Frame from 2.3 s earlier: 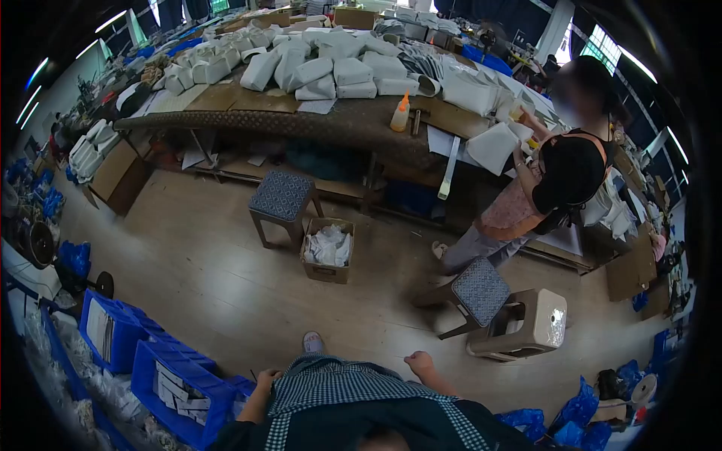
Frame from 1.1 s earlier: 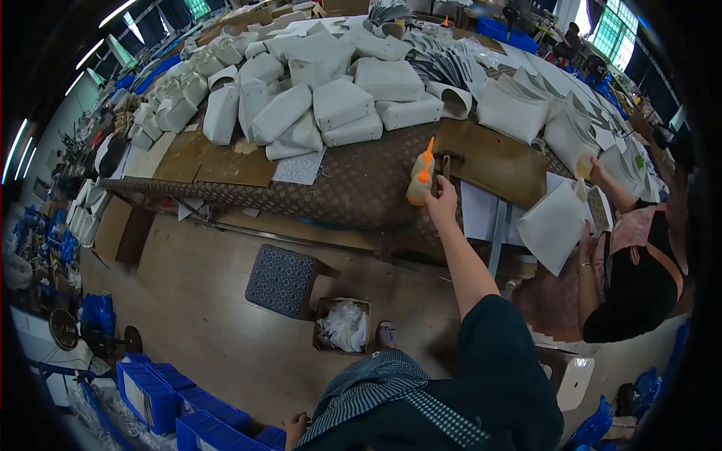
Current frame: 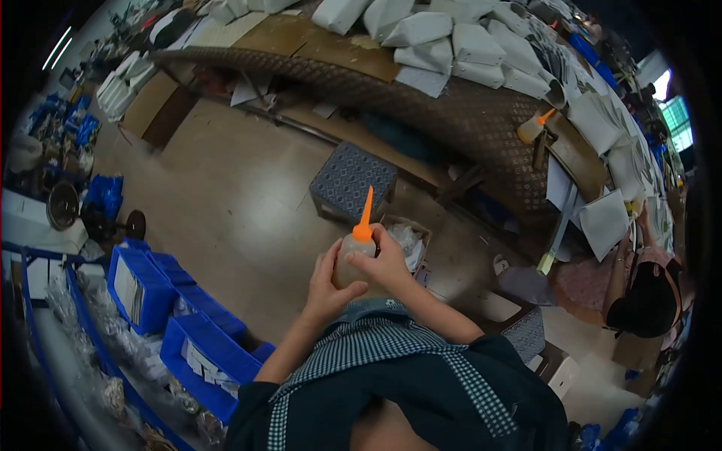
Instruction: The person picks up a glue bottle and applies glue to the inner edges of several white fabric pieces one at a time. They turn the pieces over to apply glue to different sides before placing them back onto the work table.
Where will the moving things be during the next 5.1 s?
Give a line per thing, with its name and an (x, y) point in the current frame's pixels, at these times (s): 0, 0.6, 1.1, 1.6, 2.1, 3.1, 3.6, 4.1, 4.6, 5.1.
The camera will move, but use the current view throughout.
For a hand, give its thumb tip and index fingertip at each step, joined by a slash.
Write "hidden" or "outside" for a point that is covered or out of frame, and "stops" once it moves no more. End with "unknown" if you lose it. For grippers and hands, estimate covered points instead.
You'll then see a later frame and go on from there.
glue bottle with orange nozzle: (355, 255) (244, 247) (234, 159) (226, 113) (231, 107) (322, 46) (324, 45) (329, 49) (394, 85) (382, 79)
stool with blue patterned seat: (352, 184) (352, 184) (352, 184) (352, 184) (352, 184) (362, 190) (318, 201) hidden hidden hidden
left hand: (364, 285)/(339, 241) (233, 266)/(230, 240) (217, 162)/(211, 152) (214, 107)/(212, 99) (220, 98)/(230, 84) (322, 44)/(332, 36) (320, 45)/(333, 38) (325, 45)/(334, 38) (399, 66)/(412, 69) (342, 46)/(348, 43)
right hand: (348, 255)/(357, 233) (246, 246)/(245, 244) (224, 148)/(235, 124) (222, 99)/(231, 84) (235, 102)/(242, 92) (352, 145)/(372, 149) (309, 166)/(325, 160) (320, 149)/(325, 157) (404, 70)/(398, 80) (398, 64)/(385, 67)

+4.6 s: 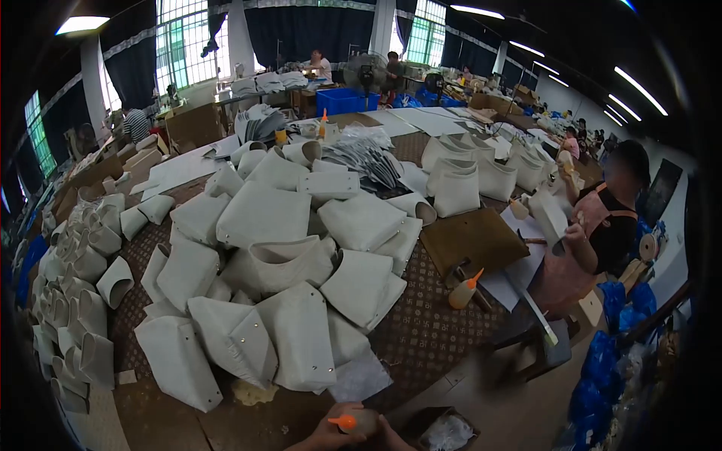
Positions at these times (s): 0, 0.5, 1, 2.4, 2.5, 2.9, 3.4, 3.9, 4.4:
glue bottle with orange nozzle: (360, 424) (337, 427) (329, 433) outside outside outside outside outside (306, 430)
large white fabric bag piece: (177, 361) (177, 361) (178, 362) (224, 423) (224, 423) (224, 423) (224, 423) (218, 424) (218, 426)
left hand: (368, 427)/(365, 406) (269, 443)/(262, 429) (221, 402)/(185, 390) outside outside outside outside (182, 446)/(178, 434) (175, 438)/(173, 427)
right hand: (362, 416)/(357, 417) (353, 419)/(327, 417) (350, 429)/(320, 419) outside/(350, 448) outside/(339, 450) outside outside outside/(368, 439) (306, 435)/(326, 417)

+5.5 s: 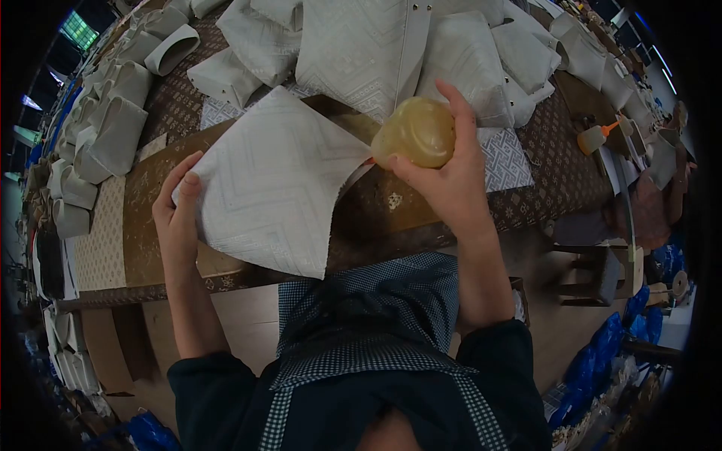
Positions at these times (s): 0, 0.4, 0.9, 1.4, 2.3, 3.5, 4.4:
glue bottle with orange nozzle: (415, 134) (439, 173) (444, 173) (444, 174) (412, 192) (404, 243) (429, 219)
large white fabric bag piece: (276, 183) (281, 184) (278, 187) (278, 187) (277, 189) (276, 189) (254, 160)
left hand: (193, 173)/(197, 159) (193, 186)/(197, 170) (189, 191)/(196, 174) unknown
right hand: (396, 158)/(438, 94) (437, 179)/(478, 150) (448, 172)/(480, 154) (453, 170)/(476, 158) (421, 185)/(442, 163) (412, 239)/(428, 209) (445, 220)/(469, 189)

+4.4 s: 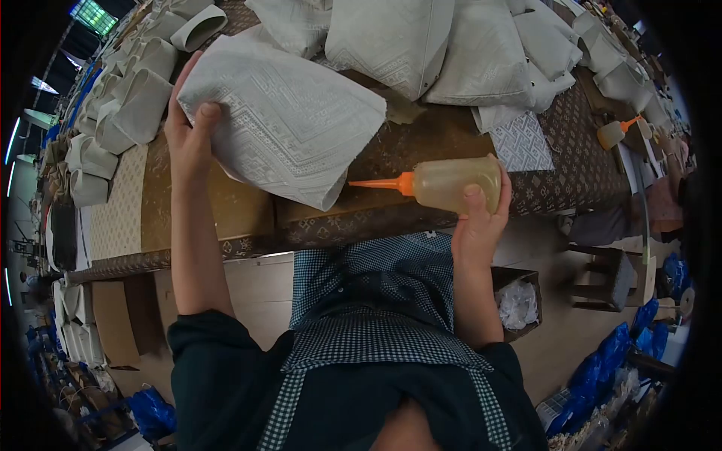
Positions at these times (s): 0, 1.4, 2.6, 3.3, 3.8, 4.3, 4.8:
glue bottle with orange nozzle: (453, 185) (425, 206) (442, 154) (412, 166) (392, 184) (387, 213) (417, 213)
large white fabric bag piece: (284, 118) (282, 126) (285, 161) (283, 153) (281, 155) (284, 155) (294, 153)
left hand: (211, 100)/(195, 56) (207, 106)/(192, 73) (193, 175)/(206, 163) (195, 158)/(208, 147) (195, 160)/(209, 148) (204, 140)/(204, 127) (297, 73)/(291, 64)
right hand: (469, 184)/(492, 159) (441, 203)/(457, 180) (450, 150)/(479, 134) (422, 159)/(445, 136) (400, 178)/(422, 151) (399, 206)/(417, 175) (430, 210)/(446, 182)

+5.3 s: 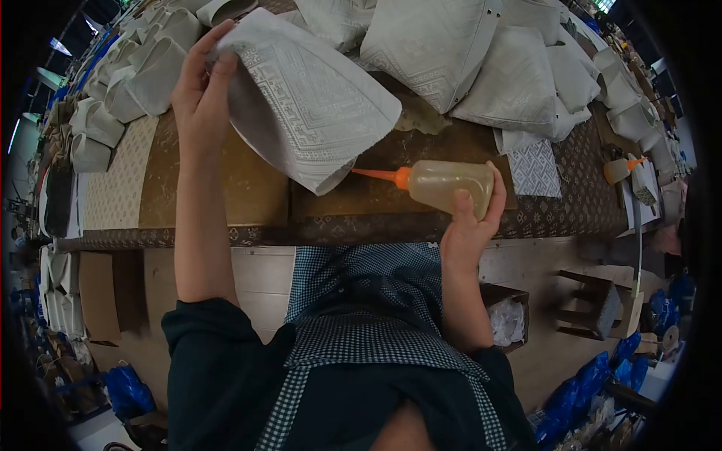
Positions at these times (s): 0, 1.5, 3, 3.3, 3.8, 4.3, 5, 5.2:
glue bottle with orange nozzle: (448, 186) (429, 173) (454, 172) (452, 174) (464, 188) (470, 184) (446, 181) (438, 182)
large white fabric bag piece: (309, 101) (310, 100) (99, 191) stops
small white fabric bag piece: hidden hidden (272, 33) (275, 33) (292, 144) (322, 157) stops
left hand: (232, 51)/(229, 25) (234, 56)/(229, 33) (290, 31)/(270, 44) (275, 43)/(265, 48) (232, 144)/(249, 137) (262, 139)/(273, 136) (256, 146)/(270, 143) (256, 149)/(270, 143)
right hand: (459, 189)/(490, 167) (437, 176)/(471, 154) (470, 176)/(485, 157) (471, 176)/(485, 156) (484, 197)/(494, 173) (473, 190)/(514, 171) (456, 181)/(484, 164) (447, 180)/(477, 161)

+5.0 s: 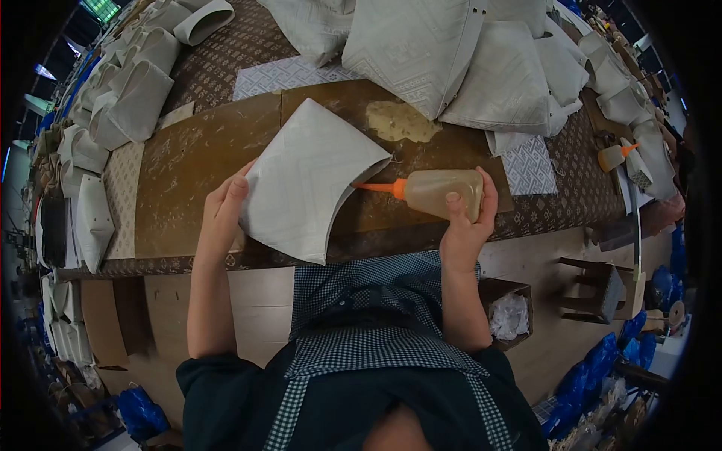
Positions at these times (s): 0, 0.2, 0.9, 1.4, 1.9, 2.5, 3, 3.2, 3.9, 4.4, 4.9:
glue bottle with orange nozzle: (440, 192) (432, 194) (412, 212) (404, 230) (457, 205) (447, 203) (430, 223) (455, 218) (462, 175) (441, 177) (424, 187)
small white fabric bag piece: (310, 178) (310, 179) (310, 179) (308, 183) (314, 134) (313, 145) (324, 161) (330, 155) (312, 172) stops
left hand: (242, 175)/(257, 167) (243, 177)/(256, 167) (242, 180)/(256, 170) (306, 128)/(296, 107) (264, 106)/(255, 65) (257, 128)/(249, 85) (285, 154)/(263, 104) (287, 155)/(259, 92) (251, 200)/(250, 175) (240, 187)/(247, 169) (241, 186)/(248, 169)
right hand: (450, 192)/(478, 171) (441, 192)/(470, 169) (421, 208)/(443, 178) (408, 230)/(430, 194) (470, 208)/(498, 181) (454, 205)/(488, 180) (442, 225)/(464, 195) (474, 221)/(490, 196) (470, 178)/(503, 160) (451, 173)/(476, 153) (433, 180)/(455, 155)

